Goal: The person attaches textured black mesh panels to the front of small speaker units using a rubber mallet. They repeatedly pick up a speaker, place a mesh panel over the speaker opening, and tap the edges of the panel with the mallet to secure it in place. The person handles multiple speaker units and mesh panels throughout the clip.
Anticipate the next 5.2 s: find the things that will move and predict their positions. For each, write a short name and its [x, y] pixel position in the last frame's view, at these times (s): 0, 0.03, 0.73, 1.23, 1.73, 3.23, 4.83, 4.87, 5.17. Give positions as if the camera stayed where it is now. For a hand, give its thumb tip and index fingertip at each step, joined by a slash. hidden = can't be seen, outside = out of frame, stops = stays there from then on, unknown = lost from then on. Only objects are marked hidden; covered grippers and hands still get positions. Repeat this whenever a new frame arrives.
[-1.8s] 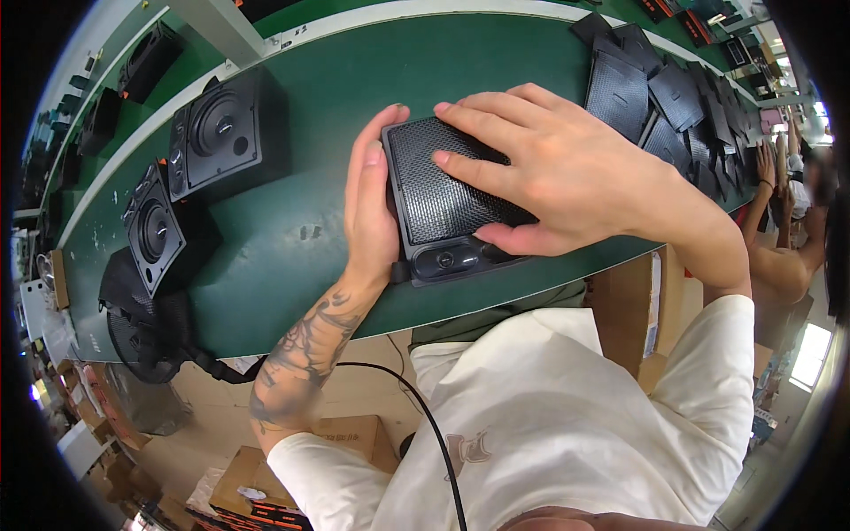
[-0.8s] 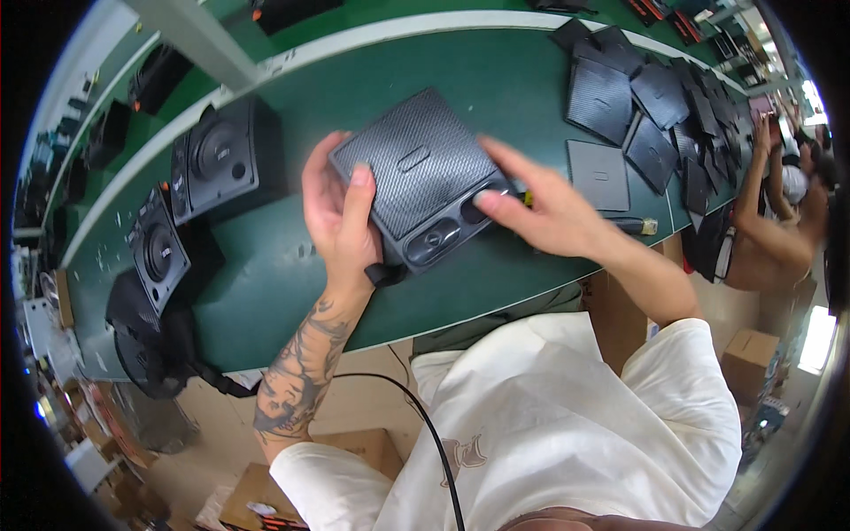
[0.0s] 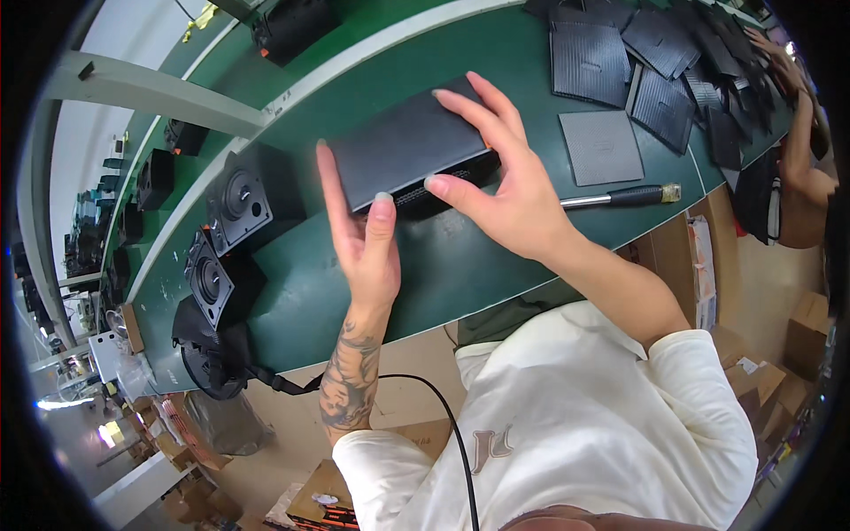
black speaker unit with wrist strap: [412, 149] [412, 150] [416, 144] [404, 183] [412, 157] [409, 157] [406, 155] stops
black mesh panel: [428, 196] [427, 197] [426, 185] [393, 196] [401, 164] [397, 162] [397, 161] [397, 160] [387, 163]
mallet with yellow and black head: [584, 202] [584, 202] [584, 202] [584, 202] [580, 198] [335, 96] [489, 129] [493, 131] [571, 165]
left hand: [385, 193]/[327, 145] [385, 192]/[325, 145] [390, 177]/[359, 139] [334, 180]/[332, 145] [339, 149]/[341, 126] [383, 165]/[325, 119] [352, 159]/[339, 126] [352, 160]/[338, 126] [383, 215]/[316, 133]
right hand: [434, 188]/[437, 105] [433, 186]/[438, 102] [430, 172]/[416, 88] [406, 140]/[407, 101] [578, 212]/[547, 170] [345, 104]/[326, 85] [490, 148]/[457, 119] [497, 147]/[468, 117] [567, 186]/[552, 159]

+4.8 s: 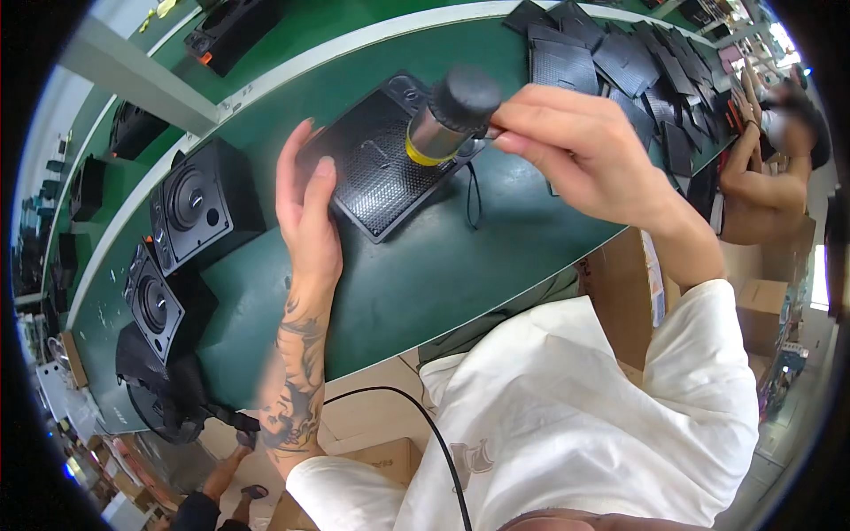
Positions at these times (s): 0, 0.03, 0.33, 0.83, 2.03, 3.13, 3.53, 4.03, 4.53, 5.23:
black speaker unit with wrist strap: [385, 159] [385, 158] [393, 158] [420, 107] outside stops
mallet with yellow and black head: [502, 133] [504, 136] [560, 174] [558, 232] [548, 233] stops
black speaker unit with orange loop: [135, 130] [135, 130] [135, 130] [135, 130] [256, 16] [400, 204] [400, 204] [400, 204] [416, 195] [434, 192]
black mesh panel: [573, 154] [573, 154] [573, 154] [573, 154] [573, 154] [562, 158] [502, 125] [413, 212] [406, 184] [412, 182]
left hand: [325, 161]/[309, 124] [324, 162]/[308, 125] [369, 223]/[288, 129] [352, 137]/[328, 97] [271, 16]/outside [368, 256]/[322, 198] [412, 215]/[358, 127] [395, 178]/[339, 94] [309, 191]/[334, 152] [344, 185]/[338, 146]
right hand: [499, 153]/[471, 120] [505, 153]/[479, 120] [557, 194]/[544, 168] [530, 279]/[526, 262] [515, 328]/[493, 307] [569, 195]/[570, 185] [578, 186]/[578, 171] [463, 285]/[410, 189] [452, 224]/[389, 176] [472, 221]/[400, 186]

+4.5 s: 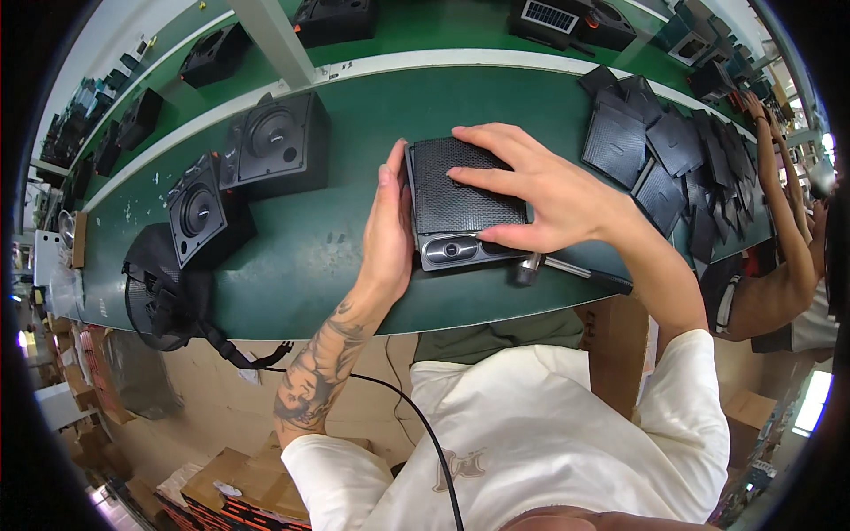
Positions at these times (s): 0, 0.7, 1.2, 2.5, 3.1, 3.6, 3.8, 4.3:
black speaker unit with orange loop: [467, 203] [485, 204] [484, 203] [478, 210] [472, 160] [495, 159] [487, 157] [492, 164]
black mesh panel: [467, 186] [474, 188] [474, 183] [472, 191] [485, 194] [498, 196] [488, 201] [495, 201]
left hand: [385, 164]/[411, 144] [414, 171]/[416, 140] [407, 165]/[417, 138] [422, 142]/[437, 140] [381, 158]/[389, 126] [452, 179]/[426, 111] [457, 190]/[412, 112] [462, 200]/[404, 116]
right hand: [493, 232]/[456, 174] [511, 234]/[462, 186] [514, 228]/[465, 185] [505, 235]/[458, 204] [494, 178]/[484, 91] [532, 174]/[556, 103] [512, 184]/[544, 124] [514, 195]/[560, 124]

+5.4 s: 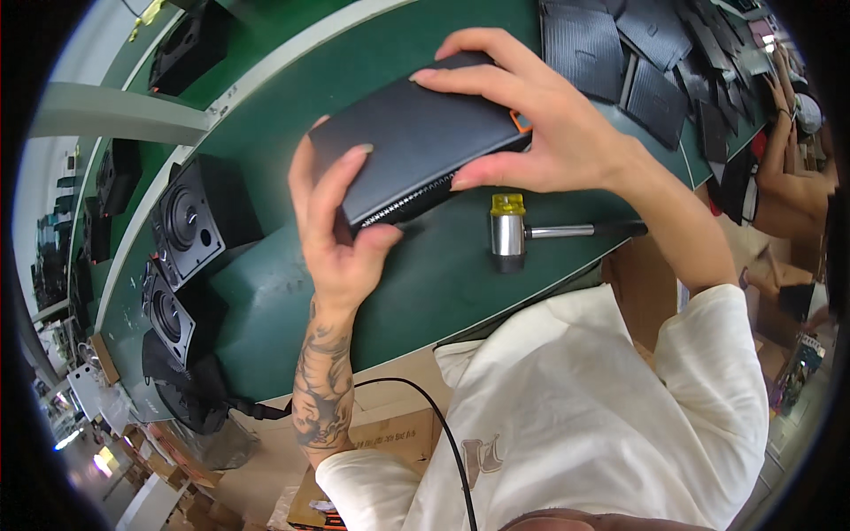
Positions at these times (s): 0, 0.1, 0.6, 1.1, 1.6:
mallet with yellow and black head: [558, 231] [558, 231] [558, 231] [613, 164] [383, 47]
black speaker unit with orange loop: [418, 146] [417, 146] [377, 170] [393, 152] [391, 154]
black mesh panel: [422, 202] [419, 202] [363, 190] [381, 162] [380, 164]
left hand: [405, 223]/[358, 147] [414, 222]/[364, 152] [306, 182]/[290, 147] [334, 157]/[314, 125] [343, 160]/[326, 130]
right hand: [461, 179]/[428, 83] [465, 182]/[425, 84] [492, 148]/[474, 46] [616, 178]/[594, 148] [400, 59]/[408, 53]

